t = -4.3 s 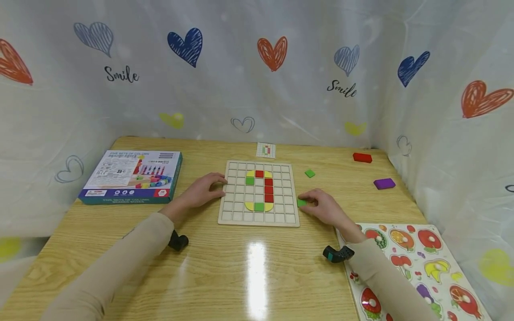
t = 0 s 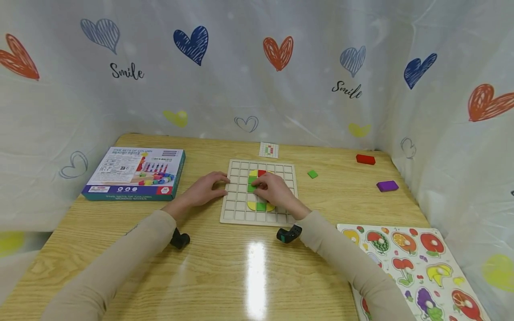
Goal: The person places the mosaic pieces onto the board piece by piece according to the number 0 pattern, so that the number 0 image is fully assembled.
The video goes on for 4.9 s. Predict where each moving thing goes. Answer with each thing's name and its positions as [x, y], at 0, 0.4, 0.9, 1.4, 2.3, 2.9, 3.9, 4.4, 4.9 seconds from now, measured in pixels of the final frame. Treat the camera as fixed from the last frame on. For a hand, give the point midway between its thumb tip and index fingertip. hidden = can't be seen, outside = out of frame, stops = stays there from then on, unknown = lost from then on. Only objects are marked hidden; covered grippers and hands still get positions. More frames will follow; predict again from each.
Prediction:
green square mosaic tile: [312, 174] [312, 174] [312, 174] [312, 174] [314, 179] [313, 180] [267, 190] [253, 196] [252, 195]
right hand: [251, 188] [275, 181] [324, 183] [319, 178] [314, 178] [312, 180] [265, 189] [252, 196] [251, 196]

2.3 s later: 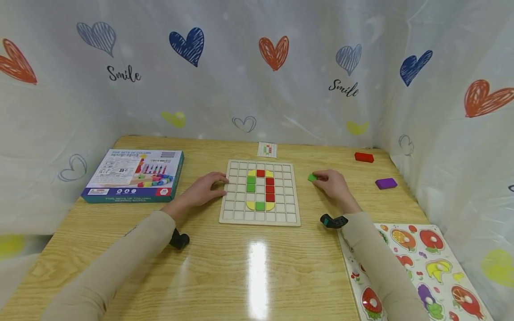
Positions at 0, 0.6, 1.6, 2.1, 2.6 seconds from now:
green square mosaic tile: [312, 177] [311, 179] [265, 190] [251, 196] [250, 195]
right hand: [312, 177] [310, 179] [264, 189] [250, 195] [249, 196]

